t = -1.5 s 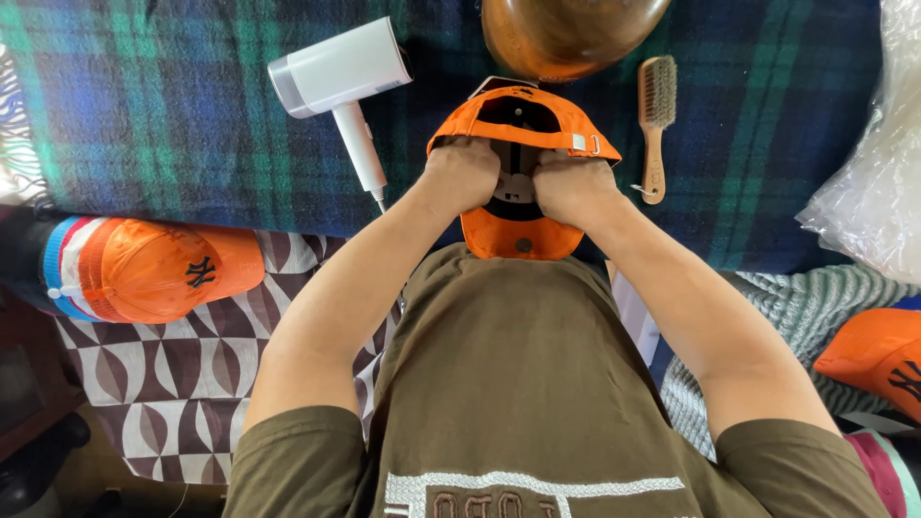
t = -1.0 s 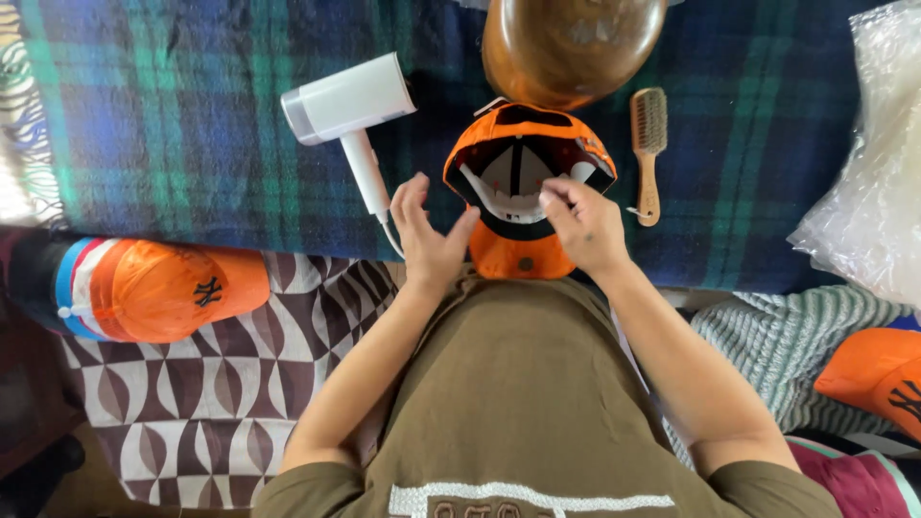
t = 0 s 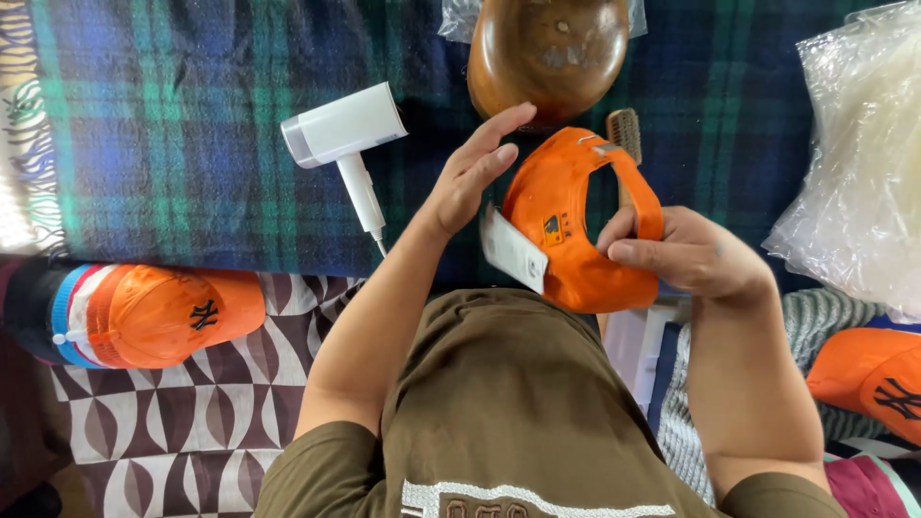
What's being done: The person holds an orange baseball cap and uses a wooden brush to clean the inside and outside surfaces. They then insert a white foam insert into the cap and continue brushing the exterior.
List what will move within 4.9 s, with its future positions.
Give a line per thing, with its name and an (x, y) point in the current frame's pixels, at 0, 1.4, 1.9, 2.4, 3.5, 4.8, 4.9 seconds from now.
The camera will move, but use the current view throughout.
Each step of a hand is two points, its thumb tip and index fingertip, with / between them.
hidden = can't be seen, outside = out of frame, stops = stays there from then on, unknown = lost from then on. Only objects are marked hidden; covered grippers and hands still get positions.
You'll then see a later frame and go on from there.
orange baseball cap: (578, 223) (555, 60) (547, 120) (536, 128) (528, 136) (533, 132) (534, 125)
left hand: (510, 149)/(529, 117) outside (464, 58)/(472, 34) (466, 51)/(482, 40) (449, 150)/(444, 135) (520, 13)/(537, 18) (520, 9)/(539, 19)
right hand: (616, 246)/(603, 251) (606, 17)/outside (630, 61)/(602, 49) (589, 108)/(592, 93) (617, 128)/(612, 111) (618, 71)/(601, 54) (618, 70)/(601, 56)

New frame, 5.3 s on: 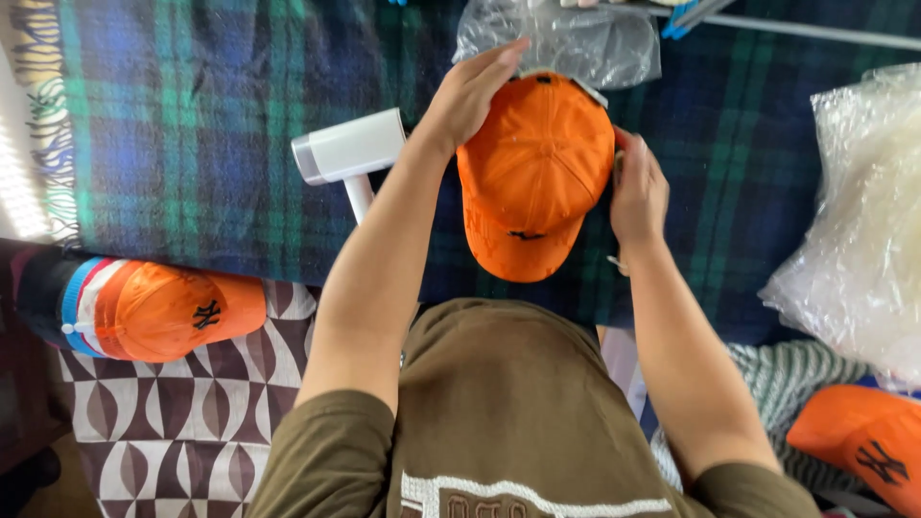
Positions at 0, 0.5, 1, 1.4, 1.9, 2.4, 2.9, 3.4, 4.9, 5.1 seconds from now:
orange baseball cap: (534, 173) (540, 178) (535, 169) (528, 170) (528, 170) (529, 165) (526, 169) (527, 171) (553, 169) (553, 169)
wooden brush: hidden (700, 164) outside outside (413, 112) (466, 70) (441, 100) (432, 182) (726, 115) (719, 133)
left hand: (508, 60)/(521, 49) (476, 217)/(481, 216) (474, 214)/(479, 216) (456, 209)/(457, 202) (429, 161)/(414, 118) (467, 94)/(466, 80) (437, 140)/(436, 119) (435, 190)/(428, 172) (660, 69)/(629, 59) (644, 68)/(586, 39)
right hand: (639, 143)/(613, 133) (672, 218)/(688, 201) (575, 32)/(596, 15) (579, 21)/outside (548, 183)/(552, 163) (591, 150)/(598, 132) (588, 151)/(601, 123) (589, 151)/(602, 123) (670, 187)/(674, 155) (699, 192)/(697, 165)

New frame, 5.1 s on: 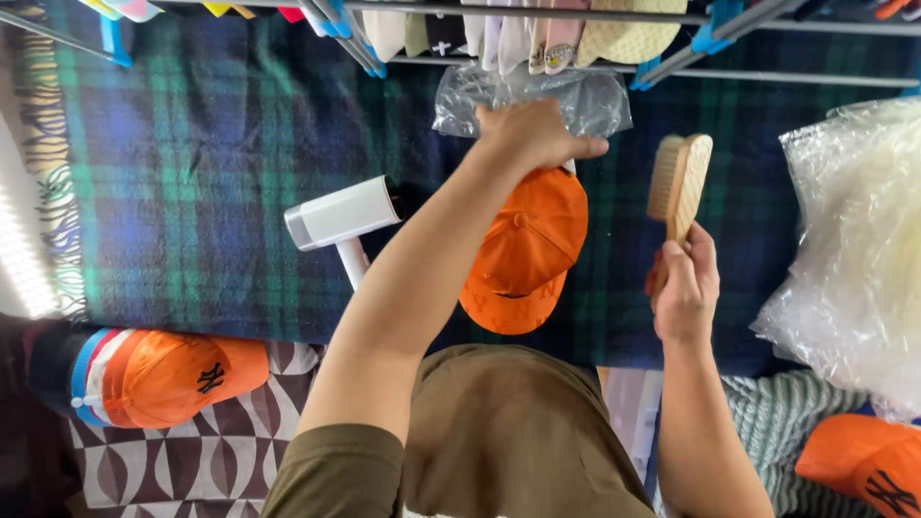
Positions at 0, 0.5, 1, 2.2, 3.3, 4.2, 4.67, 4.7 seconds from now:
orange baseball cap: (527, 242) (527, 242) (527, 242) (533, 240) (517, 250) (516, 221) stops
wooden brush: (679, 201) (653, 187) (656, 186) (566, 143) (591, 257) (621, 254) (469, 317) (465, 322)
left hand: (605, 139)/(550, 108) (617, 155)/(563, 125) (576, 150)/(589, 37) (517, 225)/(509, 220) (481, 155)/(485, 140) (460, 273)/(466, 269) (437, 281)/(452, 287) (433, 283)/(454, 291)
right hand: (670, 247)/(667, 219) (655, 219)/(649, 203) (658, 217)/(658, 201) (596, 163)/(589, 147) (605, 259)/(589, 249) (604, 301)/(619, 280) (514, 338)/(501, 313) (507, 337)/(499, 312)

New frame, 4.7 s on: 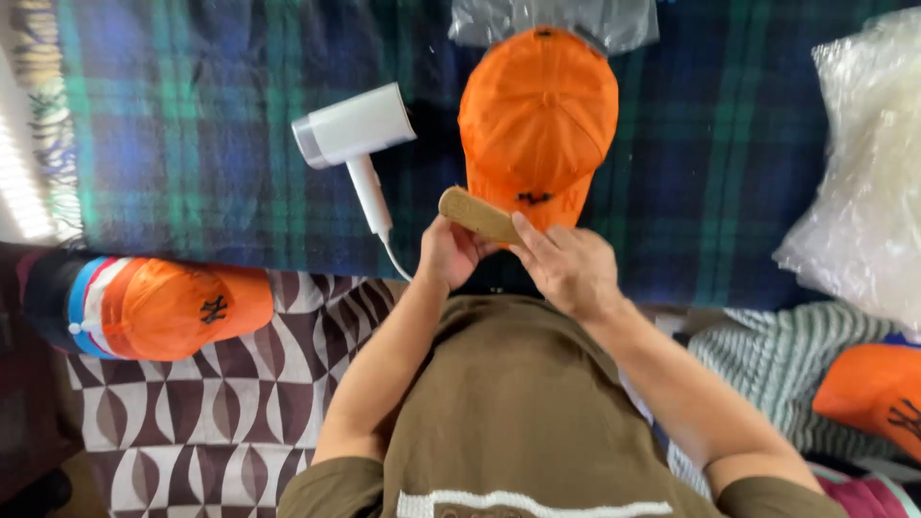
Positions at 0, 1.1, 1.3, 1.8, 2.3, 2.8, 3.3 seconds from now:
orange baseball cap: (537, 129) (550, 144) (553, 143) (557, 155) (548, 160) (547, 140) (538, 134)
wooden brush: (489, 220) (574, 239) (584, 189) (497, 33) (562, 75) (674, 98) (555, 186)
left hand: (451, 197)/(474, 206) (478, 207)/(485, 209) stops
right hand: (532, 237)/(525, 209) (589, 260)/(606, 246) (596, 223)/(611, 203) (523, 29)/(558, 17) (601, 90)/(636, 97) (665, 138)/(677, 152) (567, 227)/(586, 222)

